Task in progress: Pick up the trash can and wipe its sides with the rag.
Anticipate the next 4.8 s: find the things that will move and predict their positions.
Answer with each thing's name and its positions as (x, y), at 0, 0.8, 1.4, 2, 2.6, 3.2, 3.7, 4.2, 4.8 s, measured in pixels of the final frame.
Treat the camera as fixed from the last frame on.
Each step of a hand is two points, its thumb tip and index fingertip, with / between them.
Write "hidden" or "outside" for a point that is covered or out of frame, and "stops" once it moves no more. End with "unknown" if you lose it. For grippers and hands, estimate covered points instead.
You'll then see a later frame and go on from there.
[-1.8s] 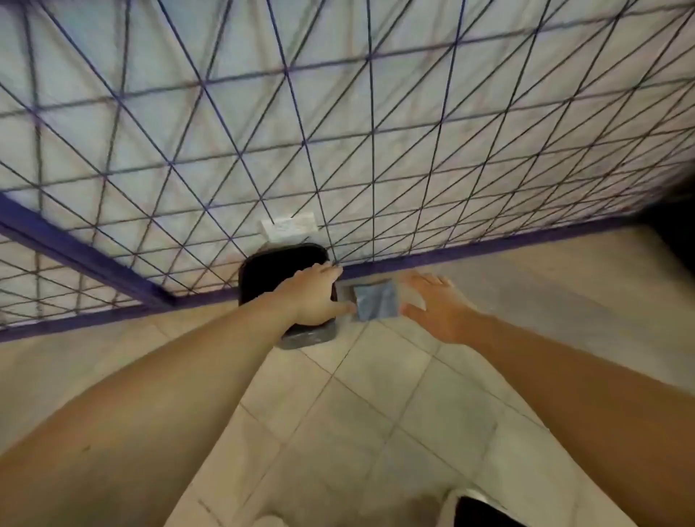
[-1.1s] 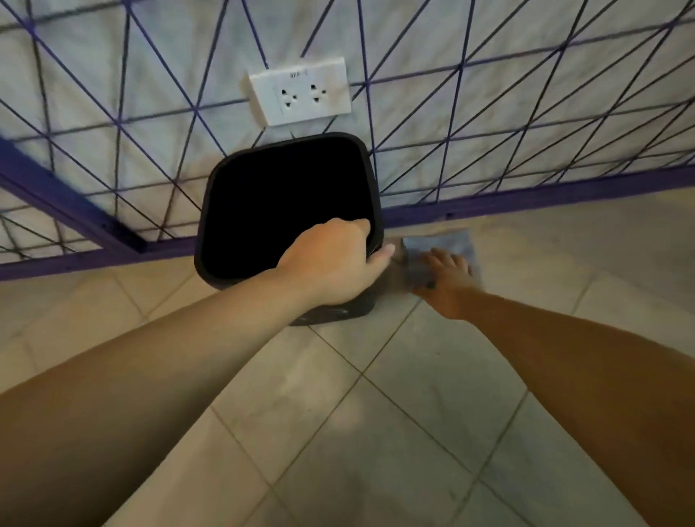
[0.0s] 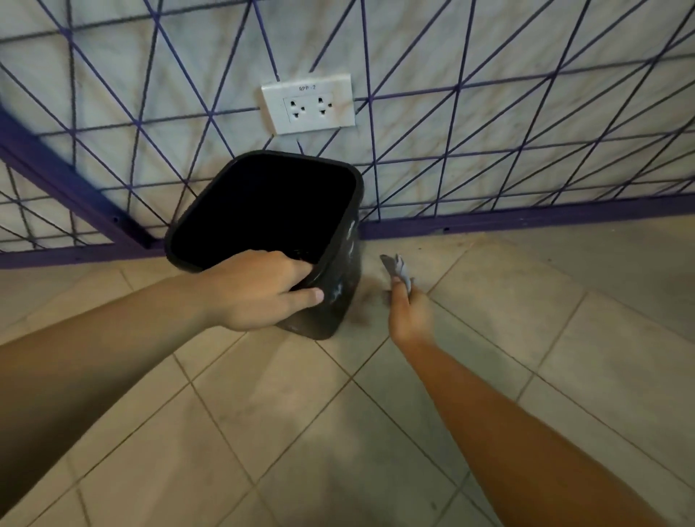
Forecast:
black plastic trash can: (280, 234) (263, 245) (263, 235) stops
blue-grey rag: (399, 272) (321, 310) (336, 279) (341, 262) (335, 267) (335, 275) (335, 274) (338, 265) (337, 259)
left hand: (324, 290)/(309, 303) (315, 277)/(283, 308) (321, 255)/(298, 301) (320, 250)/(299, 299) (316, 245)/(297, 294) (318, 247)/(298, 295) (319, 247)/(297, 295) (321, 249)/(307, 291) (319, 251)/(306, 293)
right hand: (396, 285)/(390, 283) (329, 293)/(320, 304) (324, 276)/(326, 267) (326, 261)/(326, 250) (310, 270)/(319, 256) (316, 271)/(327, 261) (317, 273)/(326, 262) (326, 264)/(326, 258) (313, 260)/(318, 254)

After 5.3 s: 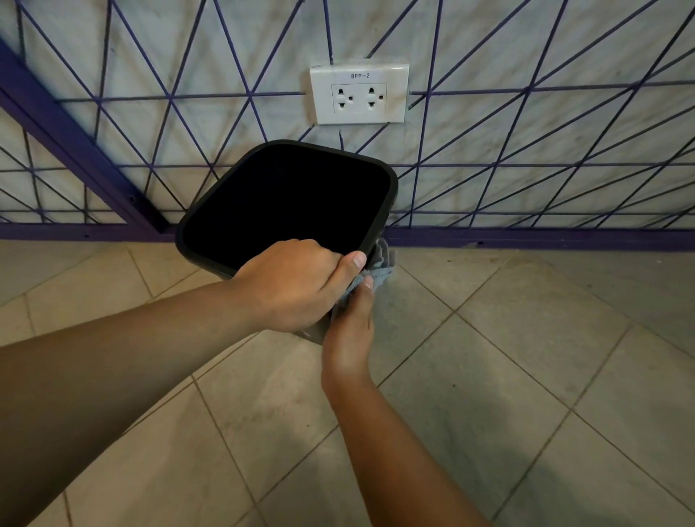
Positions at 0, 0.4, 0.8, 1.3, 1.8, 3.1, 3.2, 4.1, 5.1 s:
blue-grey rag: (374, 271) (371, 277) (373, 270) (376, 264) (367, 281) (377, 263) (377, 265) (379, 261) (366, 284)

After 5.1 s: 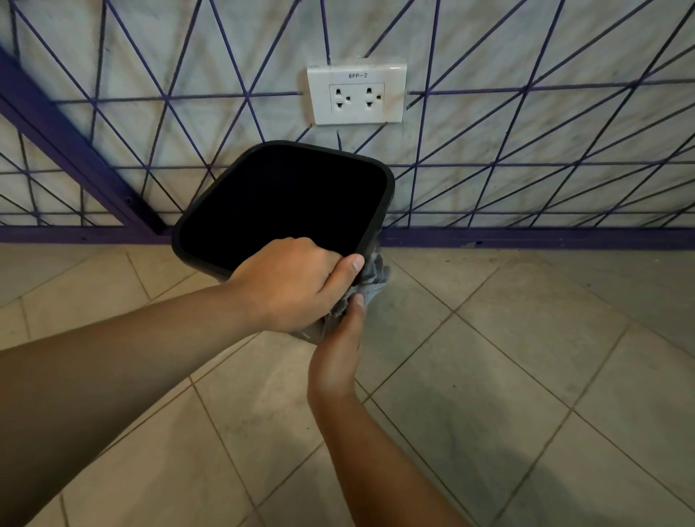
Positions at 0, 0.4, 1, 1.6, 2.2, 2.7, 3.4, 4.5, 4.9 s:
blue-grey rag: (365, 285) (352, 293) (371, 288) (366, 282) (371, 277) (370, 275) (365, 280) stops
left hand: (362, 250)/(327, 295) (361, 250)/(329, 294) (367, 266)/(353, 270) (342, 282)/(310, 298) (344, 279)/(311, 296) (342, 275)/(313, 296) (342, 274)/(308, 294) stops
right hand: (347, 280)/(353, 272) (324, 297)/(334, 279) (381, 292)/(358, 278) (368, 274)/(361, 275) (364, 272)/(348, 269) (362, 271)/(351, 269) (359, 273)/(343, 272) stops

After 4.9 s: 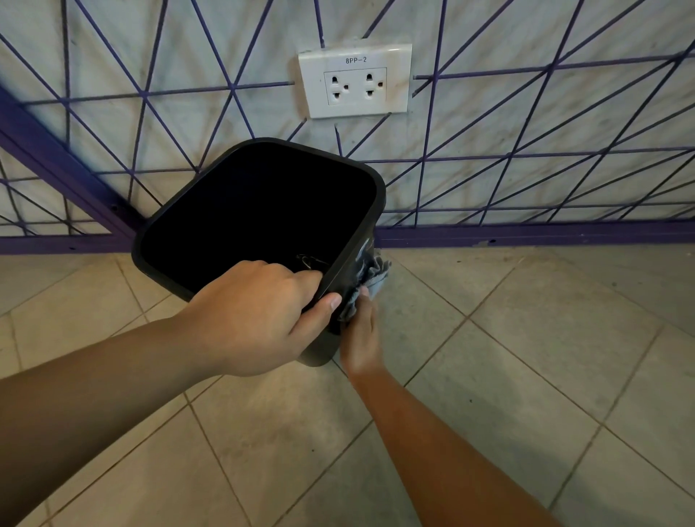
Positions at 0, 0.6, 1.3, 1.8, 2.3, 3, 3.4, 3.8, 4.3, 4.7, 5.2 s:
blue-grey rag: (367, 284) (373, 280) (373, 287) (376, 256) (377, 255) (378, 253) (373, 257) (376, 253) (377, 251) (372, 257) (371, 260)
right hand: (360, 281)/(348, 275) (358, 284)/(342, 281) (368, 295)/(345, 290) (364, 259)/(355, 262) (366, 258)/(356, 262) (369, 257)/(356, 259) (364, 257)/(353, 259) (361, 257)/(351, 262) (363, 254)/(354, 258) (357, 263)/(349, 265) (350, 258)/(346, 266)

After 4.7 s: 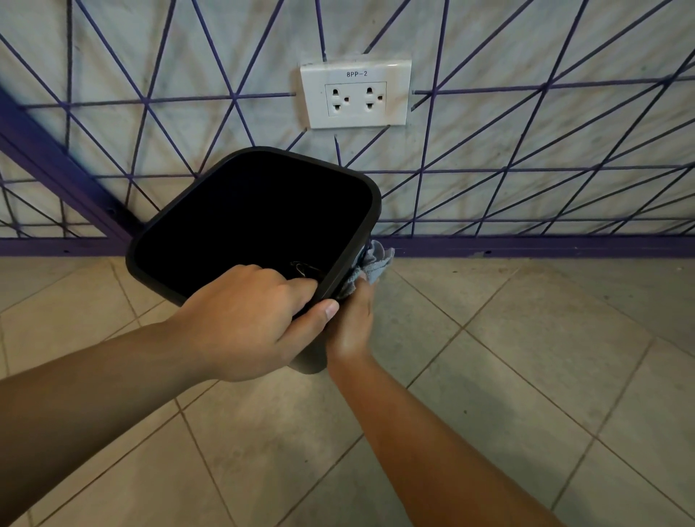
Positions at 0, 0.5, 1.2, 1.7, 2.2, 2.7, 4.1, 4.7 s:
black plastic trash can: (269, 252) (268, 253) (269, 253) (267, 251) (261, 249) (254, 247) (261, 249) (283, 265)
blue-grey rag: (369, 266) (368, 270) (374, 265) (365, 270) (374, 224) (363, 216) (374, 222) (393, 248)
left hand: (338, 302)/(294, 324) (336, 301)/(295, 324) (339, 297)/(300, 322) (336, 298)/(298, 322) (330, 282)/(310, 313) (329, 279)/(301, 311) (334, 302)/(286, 319) (354, 297)/(336, 294)
right hand: (354, 272)/(345, 274) (347, 267)/(343, 274) (359, 267)/(347, 270) (352, 272)/(342, 273) (360, 219)/(344, 226) (354, 210)/(337, 220) (363, 223)/(347, 232) (379, 252)/(368, 246)

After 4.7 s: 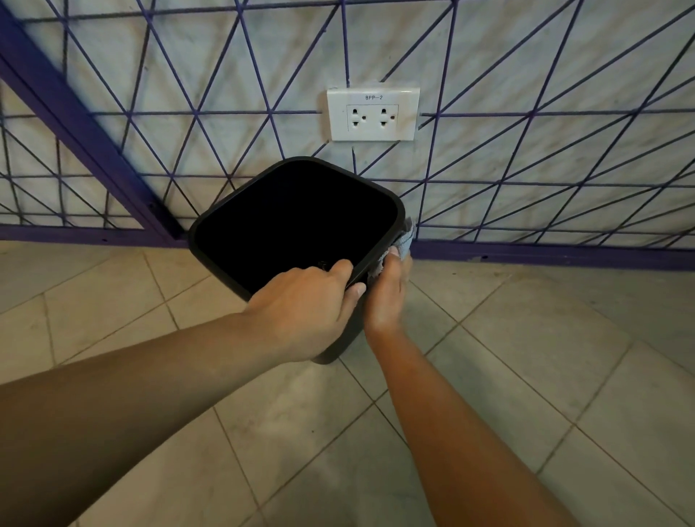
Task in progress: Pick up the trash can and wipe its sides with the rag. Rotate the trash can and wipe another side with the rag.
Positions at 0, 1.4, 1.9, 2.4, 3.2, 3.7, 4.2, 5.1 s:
black plastic trash can: (306, 251) (313, 244) (314, 244) (312, 243) (314, 244) (313, 248) (323, 264) (327, 292)
blue-grey rag: (399, 246) (393, 270) (398, 259) (397, 258) (377, 311) (382, 306) (433, 333) (394, 363)
left hand: (364, 280)/(348, 279) (364, 280)/(340, 303) (364, 280)/(341, 302) (362, 277)/(341, 301) (360, 277)/(333, 302) (359, 279)/(331, 303) (335, 309)/(337, 294) (374, 343)/(342, 356)
right hand: (386, 247)/(377, 244) (370, 262)/(384, 258) (371, 251)/(389, 249) (375, 255)/(390, 246) (367, 305)/(366, 295) (370, 297)/(365, 294) (435, 342)/(427, 329) (407, 370)/(380, 356)

